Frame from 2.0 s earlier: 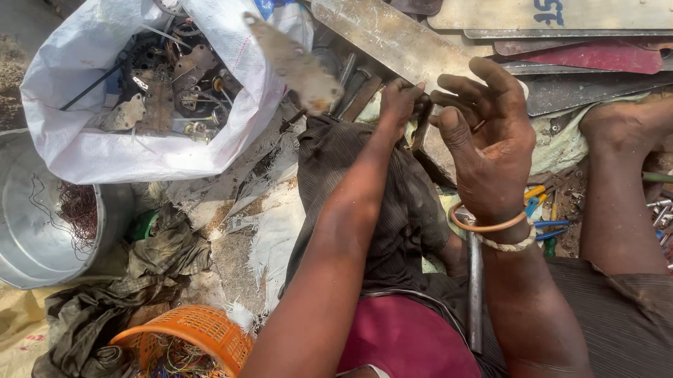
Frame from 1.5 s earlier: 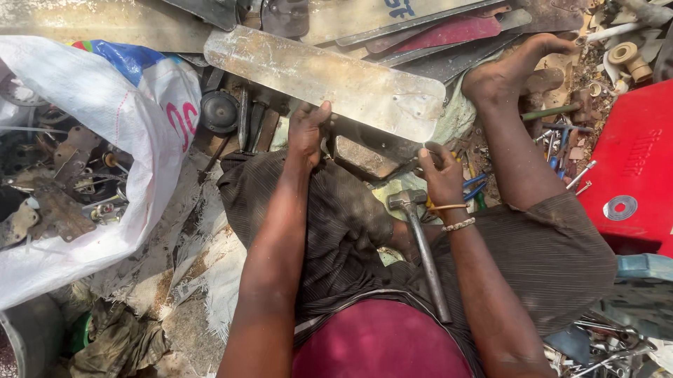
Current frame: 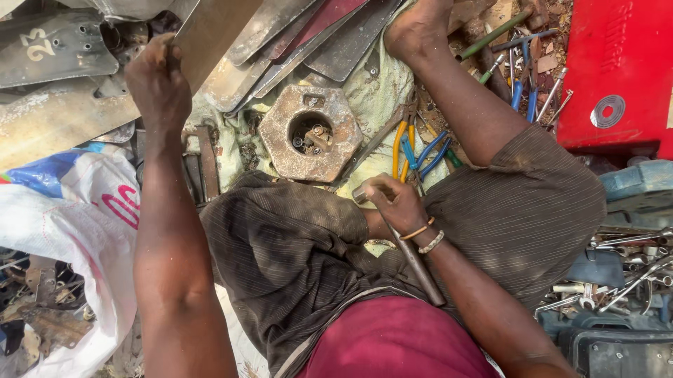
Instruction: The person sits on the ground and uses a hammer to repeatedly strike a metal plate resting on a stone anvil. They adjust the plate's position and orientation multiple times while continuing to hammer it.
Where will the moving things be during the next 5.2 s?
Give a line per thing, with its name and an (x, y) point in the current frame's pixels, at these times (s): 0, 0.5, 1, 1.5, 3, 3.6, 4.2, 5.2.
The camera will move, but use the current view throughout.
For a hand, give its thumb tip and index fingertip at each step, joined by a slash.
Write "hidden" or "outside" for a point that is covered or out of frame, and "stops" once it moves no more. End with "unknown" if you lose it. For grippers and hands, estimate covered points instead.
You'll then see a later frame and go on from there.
tan metal fan blade with bracket: (216, 31) (225, 144) (196, 138) (208, 136) (212, 129) (214, 126) (210, 131) (213, 132)
metal-handled hammer: (402, 239) (402, 236) (402, 236) (399, 236) (365, 120) (364, 123) (359, 129) (411, 84)
left hand: (170, 52)/(177, 51) (124, 178)/(124, 170) (219, 142)/(212, 156) (202, 157)/(211, 156) (229, 143)/(220, 142) (228, 141)/(214, 143) stops
right hand: (371, 192)/(371, 185) (358, 138)/(367, 117) (317, 84)/(326, 56) (367, 202)/(378, 175) (350, 178)/(358, 169) (350, 173)/(354, 162) (341, 178)/(344, 166) (349, 124)/(363, 129)

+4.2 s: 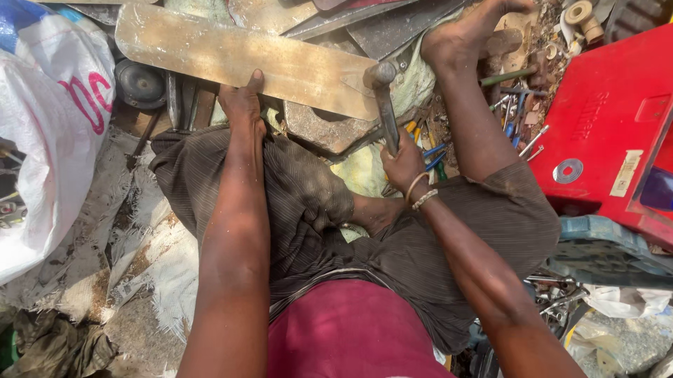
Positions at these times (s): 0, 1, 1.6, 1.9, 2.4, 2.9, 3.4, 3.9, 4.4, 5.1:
tan metal fan blade with bracket: (248, 62) (249, 65) (248, 61) (248, 65) (246, 62) (245, 56) (250, 67) (250, 70) (258, 63) (281, 72)
metal-handled hammer: (387, 118) (461, 91) (425, 153) (587, 116) (594, 115) (468, 83) (437, 113) (408, 131) (417, 149) (547, 132)
left hand: (260, 78)/(243, 75) (260, 78)/(244, 73) (267, 80)/(256, 84) (270, 80)/(263, 87) (267, 78)/(259, 83) (269, 76)/(260, 84) (268, 73)/(256, 71) (272, 67)/(241, 54) (265, 81)/(246, 85) (264, 82)/(248, 80)
right hand: (374, 151)/(380, 142) (416, 101)/(429, 110) (398, 182)/(411, 185) (524, 92)/(556, 86) (520, 106)/(542, 108) (421, 122)/(433, 132) (404, 138)/(417, 143) (387, 150)/(395, 133) (395, 172)/(402, 167) (484, 162)/(492, 173)

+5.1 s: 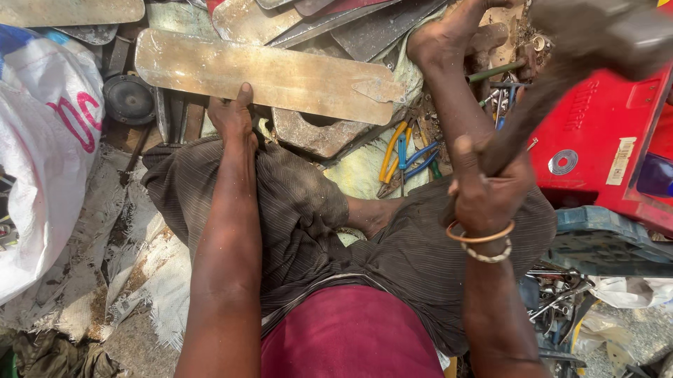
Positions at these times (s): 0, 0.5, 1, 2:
tan metal fan blade with bracket: (266, 77) (260, 96) (254, 66) (257, 76)
metal-handled hammer: (526, 118) (392, 134) (368, 118) (461, 93)
right hand: (463, 148)/(472, 159) (381, 148)/(390, 144) (363, 140)/(378, 134) (407, 109)/(417, 115)

